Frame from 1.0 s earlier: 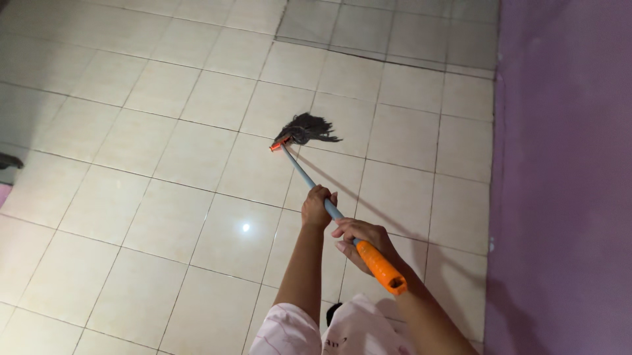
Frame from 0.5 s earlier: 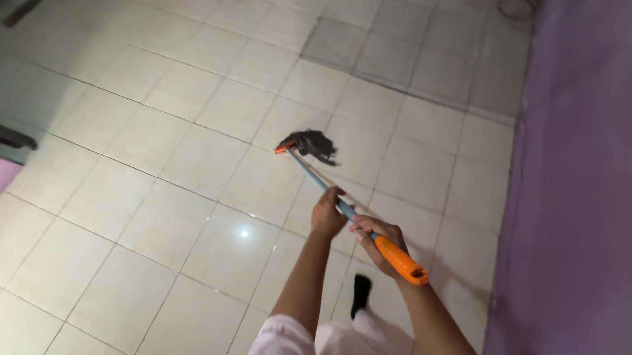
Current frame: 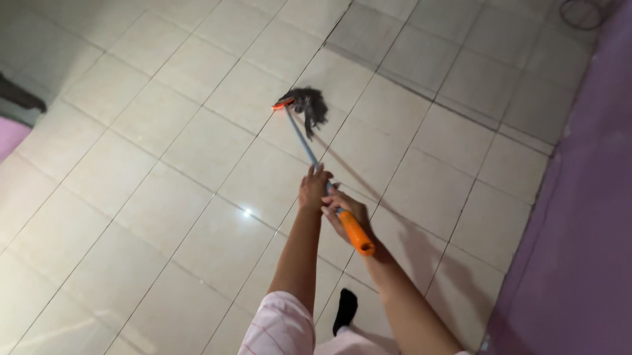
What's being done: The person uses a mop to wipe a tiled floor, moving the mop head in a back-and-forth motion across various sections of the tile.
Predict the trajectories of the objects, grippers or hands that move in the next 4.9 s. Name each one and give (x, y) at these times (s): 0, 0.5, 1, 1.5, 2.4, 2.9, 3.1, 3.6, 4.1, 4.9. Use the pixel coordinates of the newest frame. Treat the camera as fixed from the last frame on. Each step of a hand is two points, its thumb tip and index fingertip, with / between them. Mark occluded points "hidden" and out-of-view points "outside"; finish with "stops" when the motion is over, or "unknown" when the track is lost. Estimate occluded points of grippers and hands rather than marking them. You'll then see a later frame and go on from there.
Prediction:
string mop with orange grip: (315, 164) (326, 203) (276, 158) (208, 124) (186, 100) (163, 66) (155, 60) (138, 52) (97, 54) (41, 58)
left hand: (335, 184)/(329, 177) (380, 221)/(358, 222) (316, 170)/(307, 173) (246, 141)/(236, 141) (231, 105)/(229, 113) (201, 76)/(200, 82) (196, 73)/(194, 79) (188, 57)/(185, 71) (147, 61)/(149, 71) (100, 70)/(92, 78)
right hand: (325, 209)/(329, 190) (374, 255)/(383, 257) (308, 186)/(302, 184) (226, 152)/(229, 150) (211, 105)/(209, 107) (185, 72)/(180, 66) (173, 60)/(169, 53) (156, 41)/(156, 41) (112, 45)/(107, 43) (48, 59)/(43, 51)

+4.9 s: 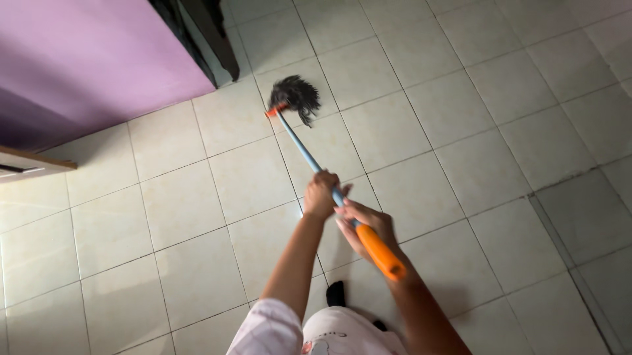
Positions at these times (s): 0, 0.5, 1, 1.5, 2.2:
string mop with orange grip: (317, 170) (342, 214) (315, 162) (268, 97) (287, 91)
left hand: (348, 188)/(336, 189) (383, 225)/(368, 231) (344, 172)/(339, 177) (294, 122)/(290, 117) (324, 117)/(317, 113)
right hand: (340, 220)/(341, 209) (390, 286)/(397, 283) (348, 206)/(343, 197) (277, 129)/(277, 120) (293, 118)/(295, 115)

